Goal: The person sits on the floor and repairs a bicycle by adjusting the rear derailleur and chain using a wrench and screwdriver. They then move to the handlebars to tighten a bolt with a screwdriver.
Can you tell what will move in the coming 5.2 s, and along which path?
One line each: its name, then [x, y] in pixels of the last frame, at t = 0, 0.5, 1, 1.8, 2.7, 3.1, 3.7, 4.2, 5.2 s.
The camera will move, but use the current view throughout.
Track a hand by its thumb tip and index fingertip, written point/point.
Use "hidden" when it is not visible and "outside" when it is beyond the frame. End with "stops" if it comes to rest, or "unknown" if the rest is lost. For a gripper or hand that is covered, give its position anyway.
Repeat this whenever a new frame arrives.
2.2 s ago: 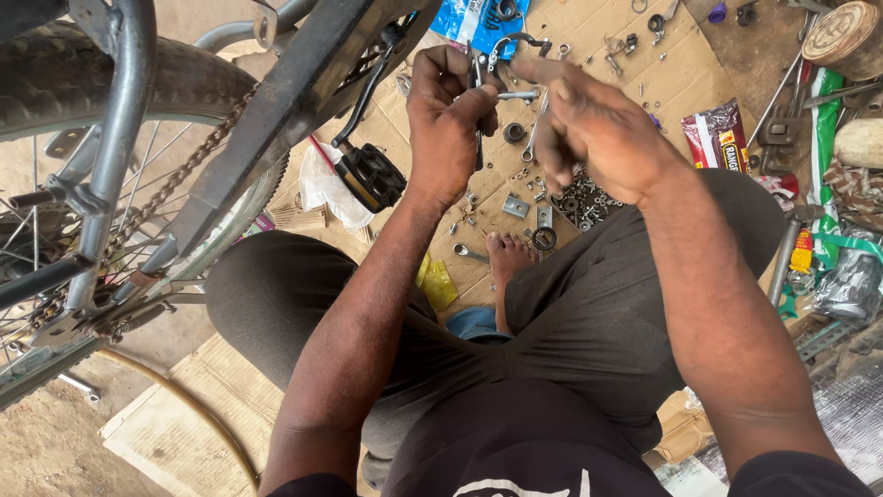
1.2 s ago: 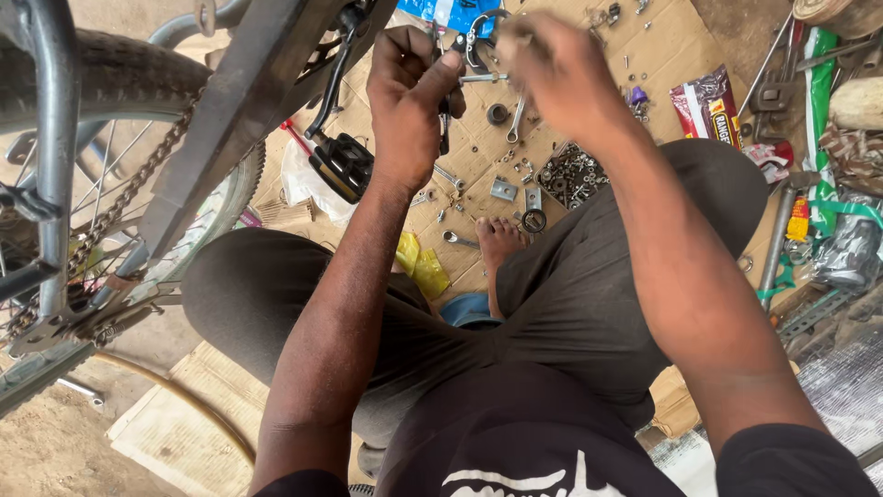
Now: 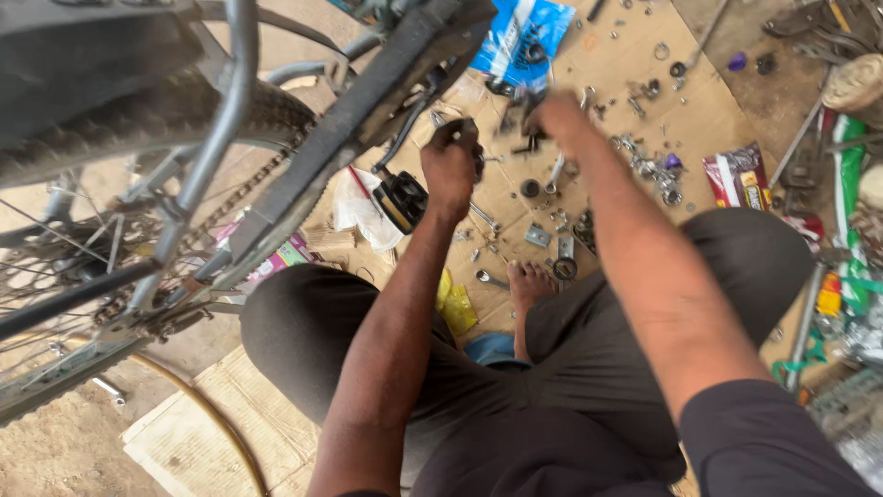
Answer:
black bicycle brake caliper: [524, 113] [509, 146] [490, 133] [445, 166] [419, 168] [529, 140] [535, 111] [499, 130] [489, 125]
clear plastic bag: hidden hidden [300, 312] [313, 301] [399, 245] [460, 184] [440, 143] stops
left hand: [468, 125]/[471, 124] [479, 118]/[495, 118] [445, 168]/[431, 184] [278, 303]/[275, 309] [408, 285]/[411, 271] [503, 215]/[517, 197] [501, 182]/[483, 191] [488, 180]/[479, 189] [458, 171]/[458, 173]
right hand: [528, 120]/[526, 124] [496, 172]/[522, 112] [483, 140]/[490, 122] [447, 148]/[449, 147] [431, 165]/[432, 152] [528, 144]/[547, 122] [531, 66]/[531, 82] [508, 95]/[502, 109] [513, 102]/[496, 113]

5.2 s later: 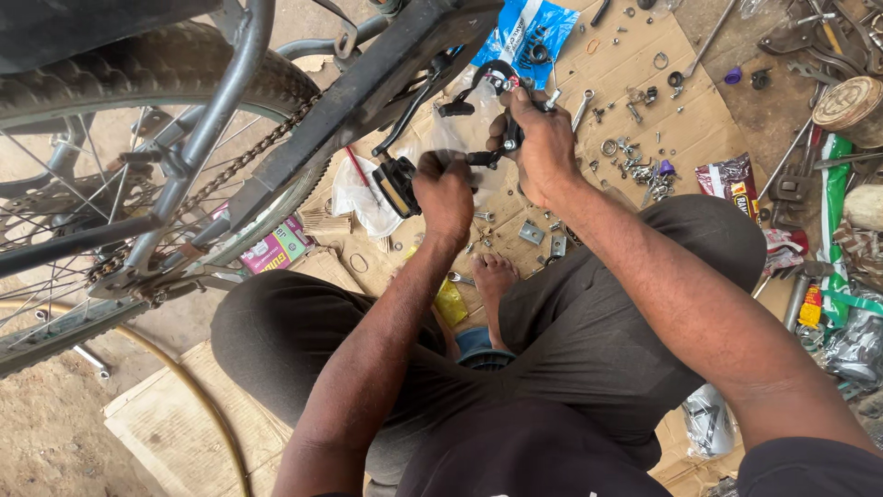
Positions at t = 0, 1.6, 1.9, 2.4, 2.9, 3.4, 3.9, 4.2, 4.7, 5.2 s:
black bicycle brake caliper: [494, 113] [477, 117] [444, 130] [447, 140] [456, 146] [433, 167] [427, 152] [424, 156] [437, 162] [436, 158]
small silver wrench: hidden hidden hidden hidden [601, 63] [542, 133] [466, 159] [480, 140] [472, 165] [543, 179]
left hand: [461, 157]/[461, 159] [508, 135]/[486, 102] [471, 124]/[488, 114] [383, 95]/[494, 124] [405, 97]/[484, 138] [381, 103]/[454, 137] [367, 115]/[439, 134] [360, 111]/[435, 142] [400, 114]/[441, 147] [489, 148]/[497, 171]
right hand: [519, 90]/[503, 101] [527, 151]/[526, 154] [477, 230]/[478, 223] [487, 223]/[484, 214] [593, 18]/[594, 18] [487, 154]/[484, 148] [445, 161]/[454, 171] [476, 136]/[481, 156] [463, 172]/[456, 164] [517, 188]/[513, 180]

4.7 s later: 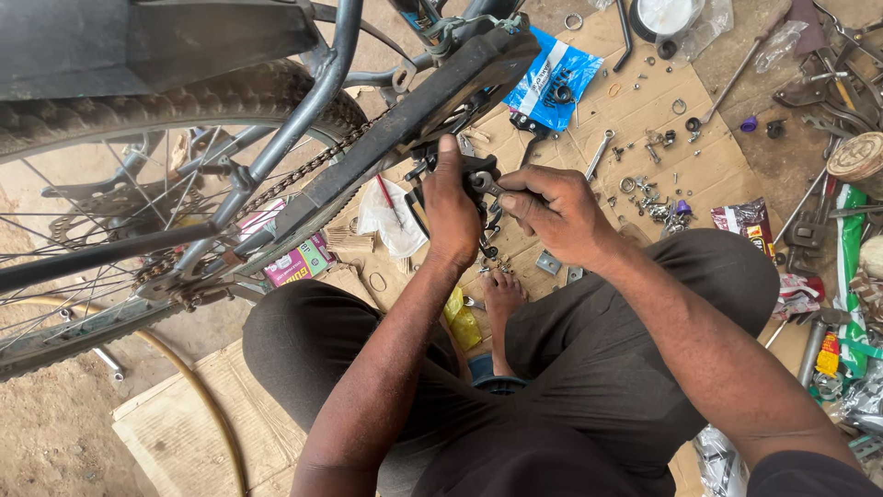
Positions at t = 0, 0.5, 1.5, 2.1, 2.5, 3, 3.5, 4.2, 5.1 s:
black bicycle brake caliper: [476, 191] [474, 186] [501, 172] [508, 169] [515, 161] [530, 189] [536, 193] [480, 170] [473, 172]
small silver wrench: [505, 195] [567, 213] hidden hidden hidden [566, 113] [606, 115] [580, 146] [531, 210]
left hand: [448, 145]/[479, 177] [527, 180]/[530, 202] [454, 141]/[496, 127] [510, 155]/[502, 113] [492, 154]/[510, 120] [514, 200]/[493, 192] [475, 149]/[516, 164] [432, 158]/[502, 173] [440, 156]/[494, 183]
right hand: [502, 202]/[495, 193] [551, 219]/[547, 212] [513, 175]/[490, 179] [507, 175]/[494, 172] [543, 132]/[531, 143] [546, 124]/[539, 124] [589, 110]/[573, 114] [581, 155]/[575, 140] [525, 222]/[518, 221]

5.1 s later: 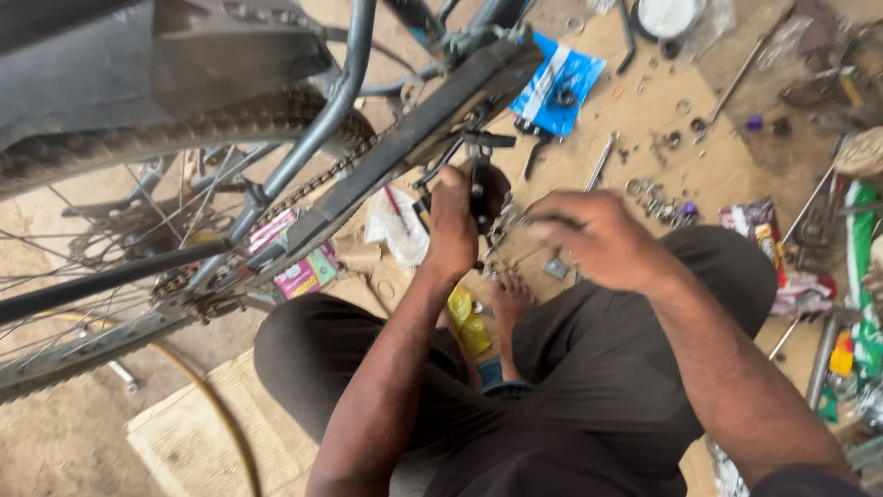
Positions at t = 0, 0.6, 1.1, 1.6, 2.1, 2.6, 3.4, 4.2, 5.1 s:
black bicycle brake caliper: [483, 182] [485, 168] [501, 168] [519, 189] [541, 188] [539, 194] [511, 180] [501, 174] [517, 212]
small silver wrench: [541, 218] [539, 202] [537, 188] [578, 159] [620, 129] [583, 162] [586, 172] [537, 188] [584, 180]
left hand: [450, 168]/[504, 192] [515, 190]/[501, 197] [491, 174]/[513, 188] [507, 171]/[515, 217] [564, 232]/[550, 156] [566, 237]/[546, 179] [534, 205]/[503, 201] [513, 205]/[497, 199] [495, 224]/[514, 204]
right hand: [536, 231]/[529, 229] [534, 184]/[539, 179] [543, 195]/[551, 182] [547, 174]/[546, 154] [585, 145]/[576, 151] [557, 172]/[539, 179] [580, 187]/[567, 164] [533, 200]/[535, 192] [589, 209]/[571, 154]

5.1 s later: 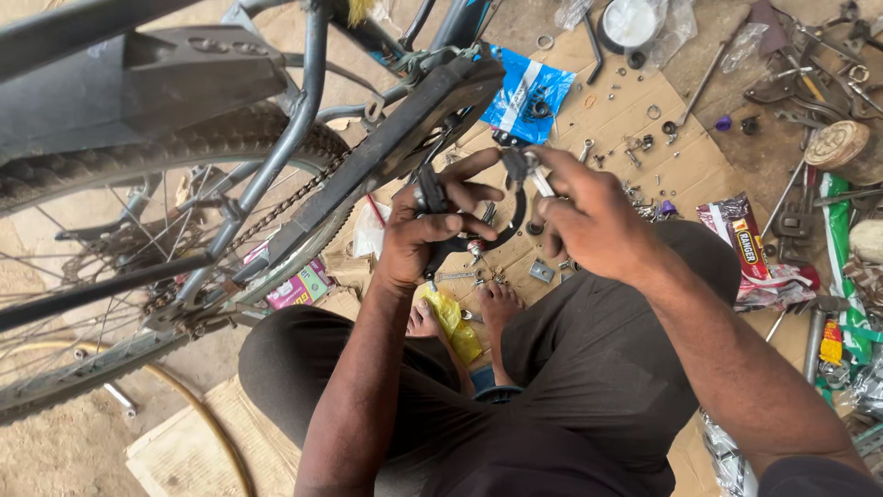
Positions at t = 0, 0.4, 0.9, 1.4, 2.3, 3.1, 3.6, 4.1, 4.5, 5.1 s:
black bicycle brake caliper: [476, 214] [473, 205] [462, 203] [482, 204] [498, 213] [490, 223] [496, 225] [501, 229] [492, 222] [456, 191]
small silver wrench: [542, 182] [544, 171] [510, 148] [562, 140] [559, 146] [546, 167] [552, 162] [525, 178] [520, 177] [475, 195]
left hand: [456, 226]/[473, 207] [465, 231]/[470, 215] [437, 216]/[450, 206] [478, 221]/[487, 202] [478, 202]/[490, 151] [474, 195]/[483, 185] [474, 188]/[489, 185] [494, 200]/[499, 212] [467, 185]/[478, 182] [432, 166]/[457, 164]
right hand: [549, 209]/[528, 159] [553, 189]/[525, 150] [516, 166]/[512, 129] [545, 145]/[537, 162] [543, 154]/[527, 161] [519, 183]/[516, 187] [523, 183]/[518, 182] [526, 183]/[516, 156] [513, 188]/[512, 201] [474, 208]/[463, 211]

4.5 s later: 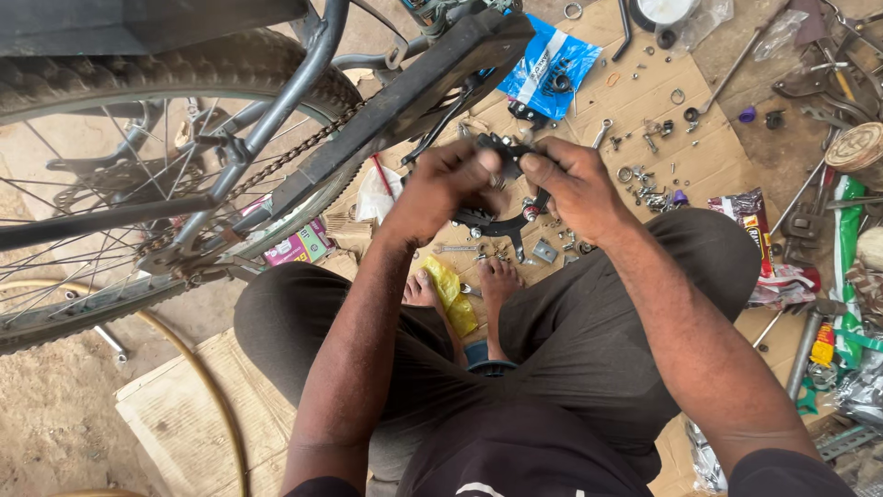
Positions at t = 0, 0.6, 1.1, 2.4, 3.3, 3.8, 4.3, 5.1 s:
black bicycle brake caliper: [505, 193] [471, 158] [497, 188] [486, 156] [487, 155] [493, 168] [503, 169] [501, 170]
small silver wrench: [538, 149] [491, 164] hidden [538, 143] [544, 172] [528, 162] [556, 167] [526, 205]
left hand: [484, 151]/[495, 150] [449, 128]/[474, 129] [457, 123]/[485, 148] [497, 159]/[474, 170] [487, 167]/[471, 162] [495, 183]/[476, 178] [509, 185]/[495, 177] [506, 180]/[494, 169]
right hand: [530, 161]/[526, 174] [489, 176]/[477, 180] [549, 131]/[532, 146] [546, 153]/[538, 138] [541, 179]/[529, 163] [533, 172]/[533, 162] [567, 173]/[562, 160] [530, 196]/[518, 211]

